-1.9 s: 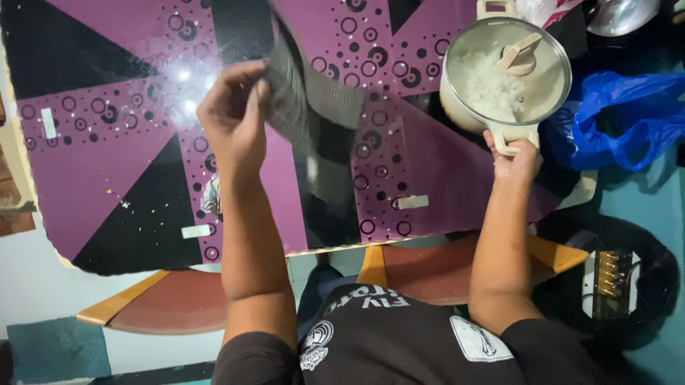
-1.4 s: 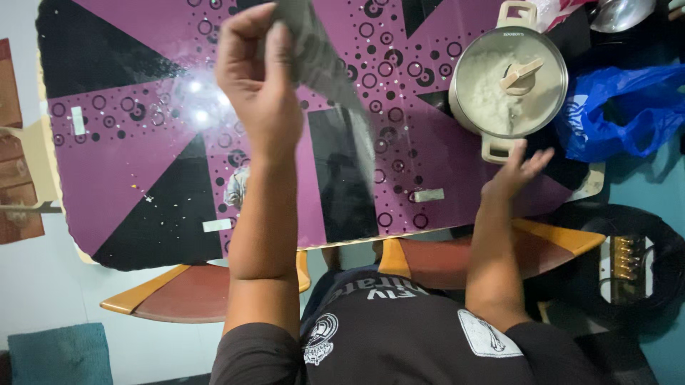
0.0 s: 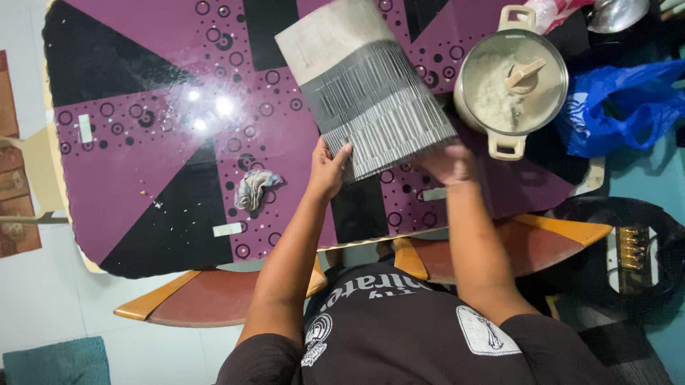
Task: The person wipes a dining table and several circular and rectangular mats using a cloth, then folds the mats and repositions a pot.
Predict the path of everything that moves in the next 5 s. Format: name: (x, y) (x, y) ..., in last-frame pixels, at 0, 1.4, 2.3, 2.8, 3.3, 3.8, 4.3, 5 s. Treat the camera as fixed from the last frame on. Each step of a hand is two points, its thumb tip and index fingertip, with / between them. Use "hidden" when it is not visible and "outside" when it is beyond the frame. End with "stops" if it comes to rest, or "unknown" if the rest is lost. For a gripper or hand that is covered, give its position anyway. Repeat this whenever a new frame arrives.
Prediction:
cream rice pot with glass lid: (512, 84) (511, 86) (567, 45) (530, 44) (522, 53) (522, 72) stops
grey striped rectangular placemat: (364, 91) (399, 98) (455, 99) (468, 111) (470, 104) (482, 100) stops
white and blue wiping cloth: (255, 189) (255, 189) (255, 189) (255, 189) (255, 189) (255, 189) (280, 173) (363, 153)
left hand: (349, 147)/(343, 130) (383, 119)/(383, 105) (443, 123)/(432, 115) (457, 107)/(448, 95) (447, 103)/(446, 103) (327, 143)/(314, 128) (276, 193)/(261, 175) (346, 179)/(339, 169)
right hand: (449, 138)/(424, 115) (509, 150)/(511, 131) (578, 118)/(567, 99) (537, 109)/(534, 95) (522, 122)/(518, 108) (458, 147)/(448, 143) (310, 190)/(307, 185) (381, 147)/(383, 140)

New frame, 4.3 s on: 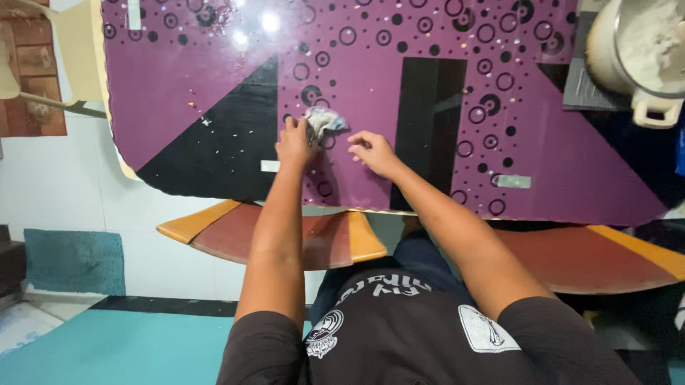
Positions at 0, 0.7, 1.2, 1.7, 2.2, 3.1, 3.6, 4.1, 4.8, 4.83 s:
white and blue wiping cloth: (322, 123) (425, 118) (583, 172) (640, 141) (523, 56) (540, 123) (405, 63) (502, 104) (414, 112) (397, 108)
left hand: (316, 143)/(304, 120) (402, 143)/(396, 130) (537, 201)/(544, 177) (532, 156)/(535, 148) (478, 108)/(481, 100) (430, 105)/(433, 101) (396, 115)/(399, 111) (399, 131)/(402, 126) (401, 144)/(404, 141) (397, 143)/(400, 139)
right hand: (354, 148)/(350, 141) (449, 115)/(455, 106) (599, 171)/(629, 166) (609, 127)/(633, 124) (495, 67)/(527, 46) (546, 126)/(549, 105) (399, 98)/(400, 73) (517, 114)/(520, 85) (401, 141)/(400, 120) (388, 132)/(387, 118)

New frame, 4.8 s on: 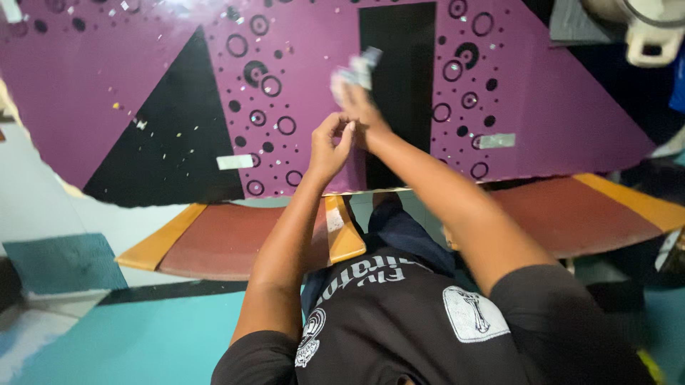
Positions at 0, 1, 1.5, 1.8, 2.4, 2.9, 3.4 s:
white and blue wiping cloth: (355, 75) (343, 139) (327, 106) (345, 138) (274, 82) (299, 175) (285, 190)
left hand: (352, 124)/(354, 119) (280, 150)/(274, 135) (220, 166)/(216, 151) (222, 174)/(217, 160) (208, 176)/(207, 163) (200, 177)/(202, 164) (188, 177)/(191, 166)
right hand: (347, 106)/(346, 88) (339, 160)/(336, 135) (338, 128)/(335, 101) (336, 172)/(337, 145) (261, 96)/(266, 76) (293, 172)/(300, 153) (267, 184)/(283, 161)

